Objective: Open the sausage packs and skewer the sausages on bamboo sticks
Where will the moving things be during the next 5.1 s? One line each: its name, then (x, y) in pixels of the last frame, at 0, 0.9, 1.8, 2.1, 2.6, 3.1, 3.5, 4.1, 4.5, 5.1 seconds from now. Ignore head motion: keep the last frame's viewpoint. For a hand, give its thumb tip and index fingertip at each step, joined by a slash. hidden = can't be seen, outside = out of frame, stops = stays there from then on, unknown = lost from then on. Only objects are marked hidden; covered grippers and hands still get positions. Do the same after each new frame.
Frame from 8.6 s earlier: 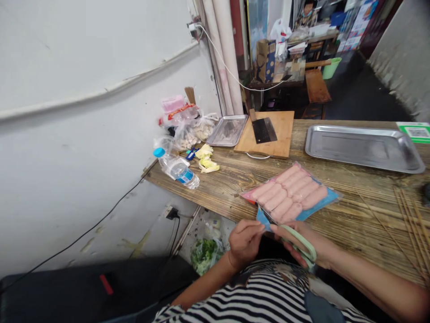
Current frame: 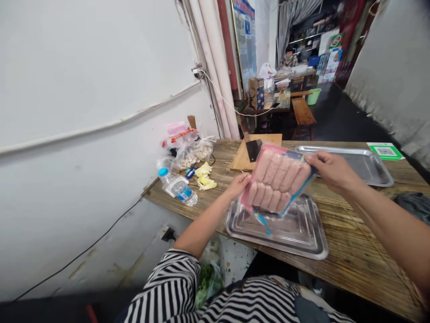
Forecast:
pink and blue sausage pack: (277, 179) (276, 183) (289, 196) (292, 199) stops
left hand: (252, 176)/(249, 183) (251, 165)/(255, 167) (262, 198)/(254, 180) (277, 233)/(269, 208) (259, 222)/(261, 213) (258, 222)/(261, 212) (256, 220)/(262, 215) (281, 227)/(274, 224) (281, 223)/(275, 226) (270, 221)/(267, 220)
right hand: (304, 157)/(308, 165) (293, 157)/(299, 167) unknown

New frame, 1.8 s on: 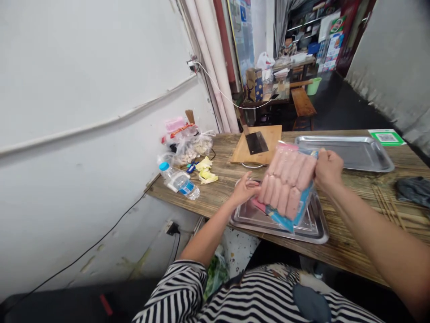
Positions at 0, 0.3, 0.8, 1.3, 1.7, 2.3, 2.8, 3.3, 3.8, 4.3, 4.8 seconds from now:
left hand: (264, 189)/(255, 172) (279, 222)/(271, 199) (261, 212)/(263, 203) (260, 212)/(263, 202) (258, 210)/(264, 206) (283, 216)/(276, 214) (283, 212)/(277, 216) (272, 211)/(268, 210) (269, 211)/(266, 207) (270, 210)/(268, 208) (281, 215)/(276, 216)

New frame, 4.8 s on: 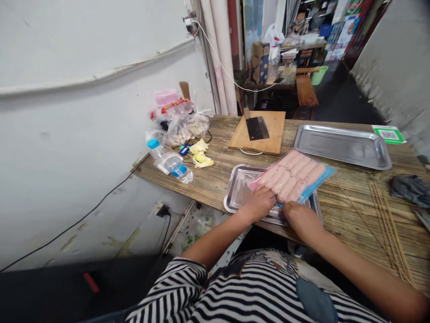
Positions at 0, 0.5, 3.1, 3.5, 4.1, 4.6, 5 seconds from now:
green-handled scissors: (424, 220) (424, 220) (307, 224) (308, 222) (318, 208) (300, 203) (295, 195)
left hand: (277, 203)/(272, 204) (286, 211)/(280, 210) (272, 210)/(269, 210) (270, 206)/(269, 211) (269, 208)/(270, 212) (269, 212)/(271, 214) (268, 210)/(270, 210)

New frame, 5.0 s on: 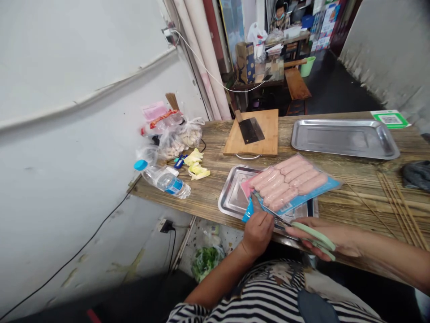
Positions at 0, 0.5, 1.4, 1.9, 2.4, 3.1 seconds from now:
green-handled scissors: (298, 229) (291, 227) (284, 226) (284, 221) (284, 217) (282, 212)
left hand: (272, 220)/(275, 219) (271, 222)/(275, 219) (270, 225)/(274, 221) (268, 225)/(272, 224) (264, 226)/(268, 227) (255, 227)/(259, 227)
right hand: (284, 227)/(298, 236) (281, 224)/(289, 234) (269, 225)/(282, 232) (271, 220)/(289, 230) (270, 220)/(287, 223) (271, 219)/(288, 218)

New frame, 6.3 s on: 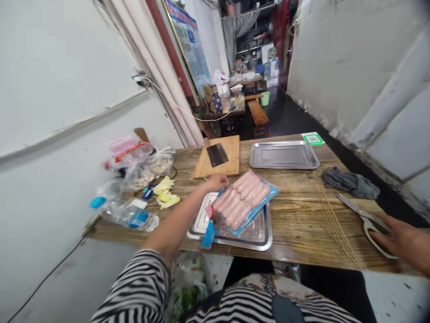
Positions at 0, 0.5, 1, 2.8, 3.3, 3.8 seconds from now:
pink and blue sausage pack: (242, 201) (245, 199) (240, 197) (213, 197) stops
green-handled scissors: (368, 221) (351, 214) (351, 214) hidden hidden hidden
right hand: (367, 233)/(367, 220) (276, 193)/(279, 200) (265, 174)/(266, 183) (231, 202)/(233, 200) (232, 196)/(233, 201) (230, 195)/(234, 201)

